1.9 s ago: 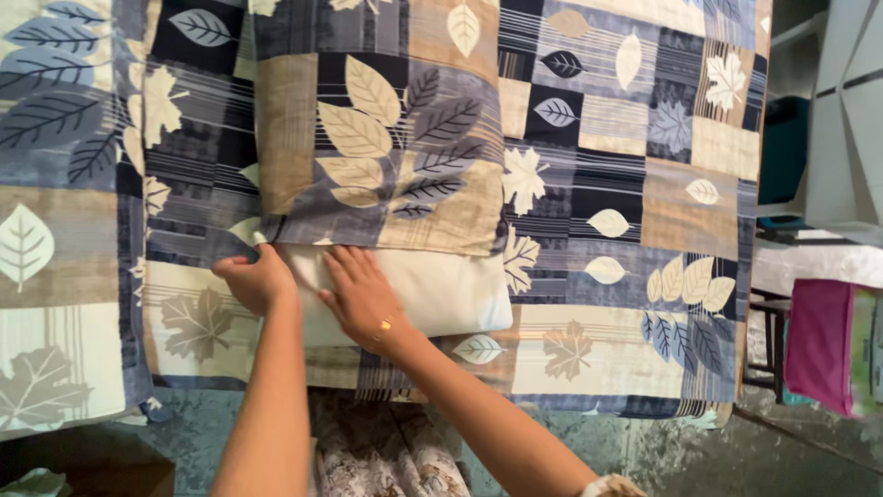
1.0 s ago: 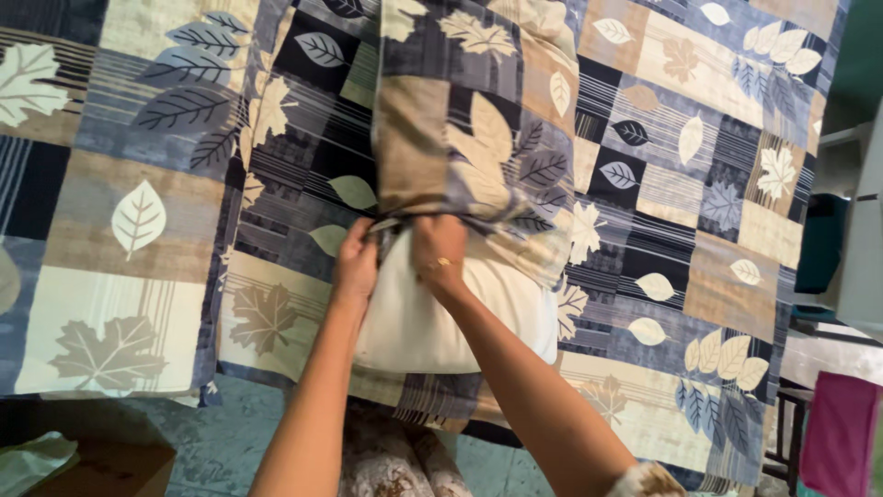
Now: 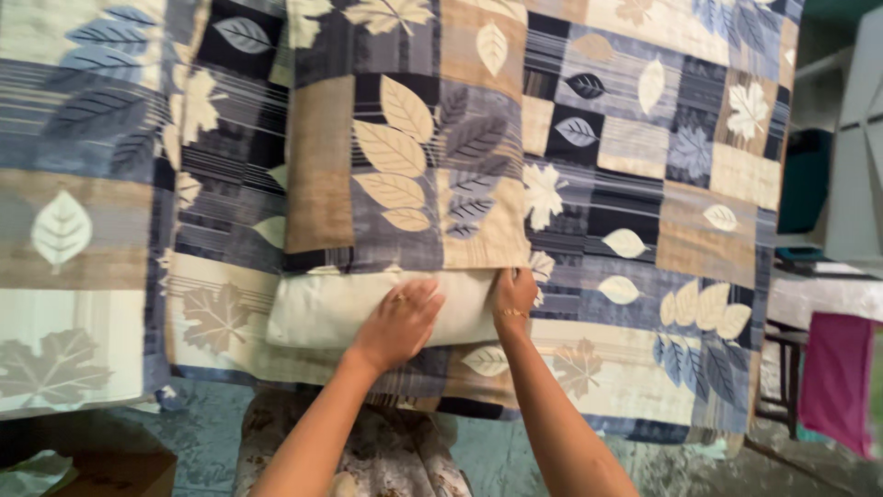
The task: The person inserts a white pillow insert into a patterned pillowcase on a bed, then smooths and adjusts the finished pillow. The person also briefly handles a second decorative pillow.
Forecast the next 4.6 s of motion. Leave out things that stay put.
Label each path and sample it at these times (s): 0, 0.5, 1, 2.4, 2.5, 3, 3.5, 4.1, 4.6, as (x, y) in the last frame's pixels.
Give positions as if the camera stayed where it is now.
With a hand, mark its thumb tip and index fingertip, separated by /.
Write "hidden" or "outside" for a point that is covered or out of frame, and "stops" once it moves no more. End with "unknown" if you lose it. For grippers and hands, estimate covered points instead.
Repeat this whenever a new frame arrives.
leaf-patterned pillowcase: (406, 104) (392, 101) (396, 104) (428, 111) (430, 116) (418, 156) (419, 158) (407, 194) (400, 176)
white pillow insert: (362, 306) (363, 287) (362, 308) (400, 314) (405, 315) (386, 347) (396, 353) (387, 372) (387, 361)
left hand: (431, 317)/(438, 293) (484, 202)/(466, 189) (461, 234)/(469, 234) (316, 131)/(311, 124) (312, 121)/(308, 117) (309, 192)/(304, 191) (313, 126)/(307, 125) (306, 181)/(302, 178) (355, 121)/(352, 115)
right hand: (509, 260)/(511, 264) (496, 252)/(492, 243) (505, 275)/(510, 276) (538, 157)/(553, 150) (545, 159)/(549, 160) (520, 211)/(527, 225) (534, 193)/(530, 194) (512, 220)/(511, 213) (459, 126)/(459, 124)

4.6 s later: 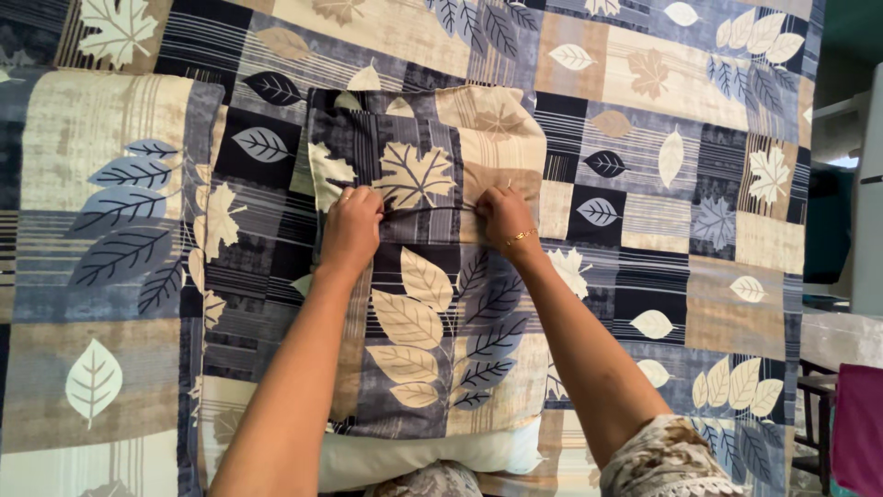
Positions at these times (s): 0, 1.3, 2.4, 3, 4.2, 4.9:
leaf-patterned pillowcase: (428, 260) (428, 285) (422, 280) (432, 279) (441, 275) (451, 275)
left hand: (383, 213)/(380, 209) (320, 266)/(317, 274) (351, 264)/(360, 264) (317, 229)/(325, 225) (356, 256)/(364, 249) (391, 216)/(399, 201)
right hand: (481, 205)/(481, 203) (537, 264)/(539, 267) (395, 234)/(406, 215) (369, 255)/(364, 248) (364, 195)/(371, 176) (420, 78)/(422, 64)

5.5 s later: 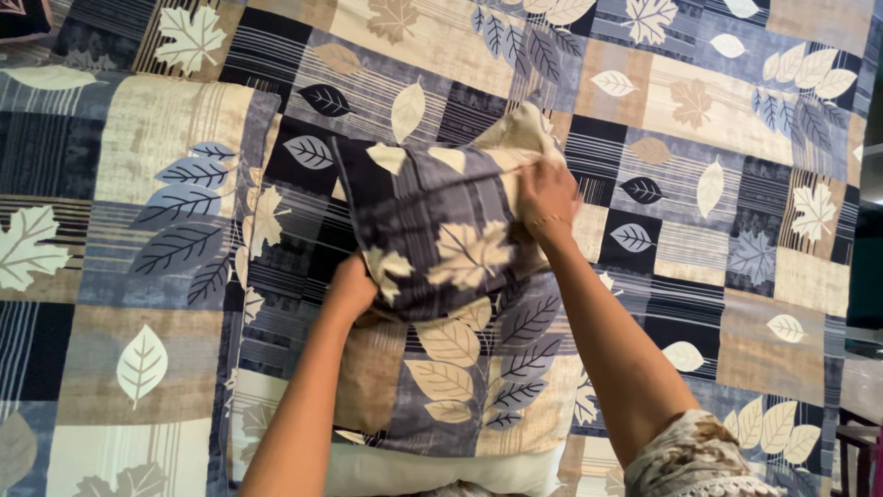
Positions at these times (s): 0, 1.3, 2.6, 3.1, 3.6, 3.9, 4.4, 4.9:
leaf-patterned pillowcase: (455, 290) (438, 281) (447, 289) (449, 292) (460, 292) (449, 289) (452, 293) (453, 286)
white pillow insert: (444, 471) (471, 466) (462, 472) (453, 467) (457, 476) (440, 476) (446, 476) (448, 467)
left hand: (383, 266)/(380, 245) (550, 228)/(547, 206) (503, 292)/(506, 253) (491, 295)/(502, 283) (355, 271)/(353, 229) (343, 257)/(346, 246) (391, 272)/(392, 251) (346, 252)/(338, 252)
right hand: (525, 171)/(539, 162) (534, 243)/(526, 232) (525, 269)/(515, 260) (536, 258)/(529, 243) (537, 256)/(548, 232) (508, 250)/(508, 245) (450, 262)/(460, 229) (549, 223)/(553, 213)

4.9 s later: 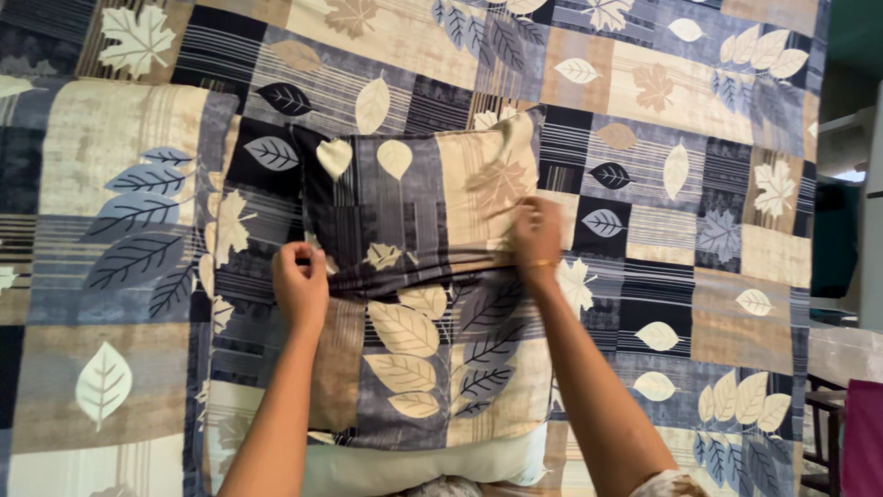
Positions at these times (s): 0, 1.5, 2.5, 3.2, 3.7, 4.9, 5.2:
leaf-patterned pillowcase: (428, 283) (429, 247) (411, 255) (404, 259) (396, 273) (395, 288) (399, 293)
white pillow insert: (428, 464) (431, 444) (419, 437) (393, 438) (387, 459) (424, 479) (441, 475)
left hand: (318, 253)/(310, 254) (410, 307)/(401, 266) (330, 328)/(323, 333) (287, 289)/(300, 295) (290, 353)/(302, 341) (309, 405)/(309, 406) (314, 425)/(314, 410)
right hand: (519, 216)/(524, 207) (478, 252)/(479, 248) (516, 309)/(513, 302) (427, 377)/(433, 374) (320, 427)/(306, 359) (359, 372)/(355, 369) (526, 293)/(526, 280)

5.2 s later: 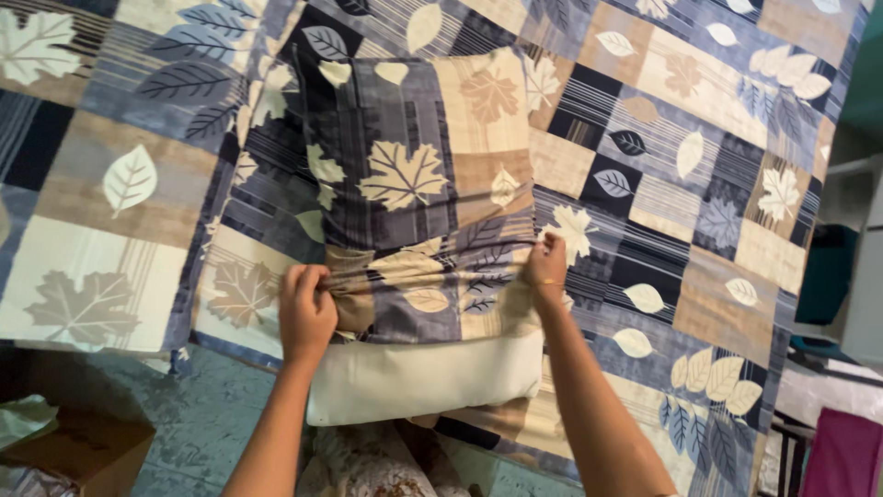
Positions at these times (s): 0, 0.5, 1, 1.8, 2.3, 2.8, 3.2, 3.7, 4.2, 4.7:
leaf-patterned pillowcase: (425, 200) (420, 198) (431, 204) (427, 201) (427, 191) (447, 193) (444, 192) (437, 191) (427, 199) (438, 209)
white pillow insert: (425, 376) (443, 377) (456, 380) (414, 376) (400, 368) (420, 367) (433, 367) (433, 365) (413, 366) (413, 380)
left hand: (322, 290)/(326, 275) (516, 244)/(515, 227) (539, 274)/(537, 267) (310, 277)/(315, 258) (329, 272)/(325, 260) (353, 285)/(351, 277) (353, 297)/(350, 292) (438, 292)/(443, 273) (491, 314)/(490, 305) (470, 323)/(468, 305)
right hand: (539, 239)/(541, 229) (531, 262)/(530, 260) (529, 280)/(528, 276) (537, 252)/(541, 266) (339, 272)/(344, 251) (379, 335)/(403, 253) (410, 314)/(410, 282) (533, 281)/(538, 275) (517, 339)/(531, 299) (528, 343)/(537, 333)

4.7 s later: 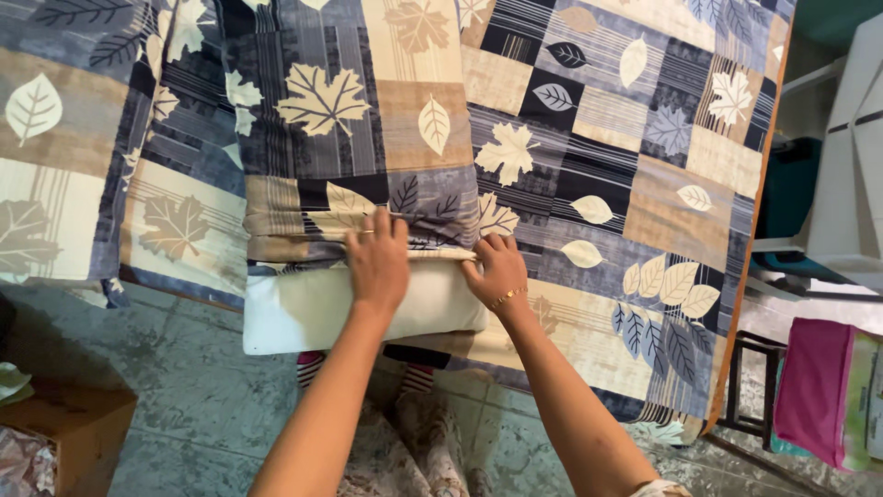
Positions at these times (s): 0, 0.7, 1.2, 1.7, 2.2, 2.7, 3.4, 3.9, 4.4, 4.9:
leaf-patterned pillowcase: (356, 121) (349, 122) (359, 108) (360, 106) (383, 123) (361, 138) (360, 134) (360, 127) (373, 127) (411, 62)
white pillow insert: (345, 304) (366, 306) (385, 292) (385, 281) (386, 304) (392, 304) (342, 312) (393, 302) (389, 304) (397, 202)
left hand: (401, 242)/(398, 223) (270, 254)/(275, 236) (270, 236)/(249, 224) (259, 251)/(256, 228) (284, 305)/(278, 293) (274, 315)/(260, 298) (470, 203)/(463, 200) (452, 184)/(457, 167) (290, 216)/(275, 228) (284, 86)/(249, 51)
right hand: (466, 262)/(476, 251) (328, 270)/(326, 226) (286, 285)/(283, 256) (276, 283)/(285, 261) (358, 255)/(358, 238) (491, 251)/(481, 249) (472, 235)/(468, 224) (478, 271)/(479, 266) (491, 243)/(492, 241) (548, 138)/(557, 103)

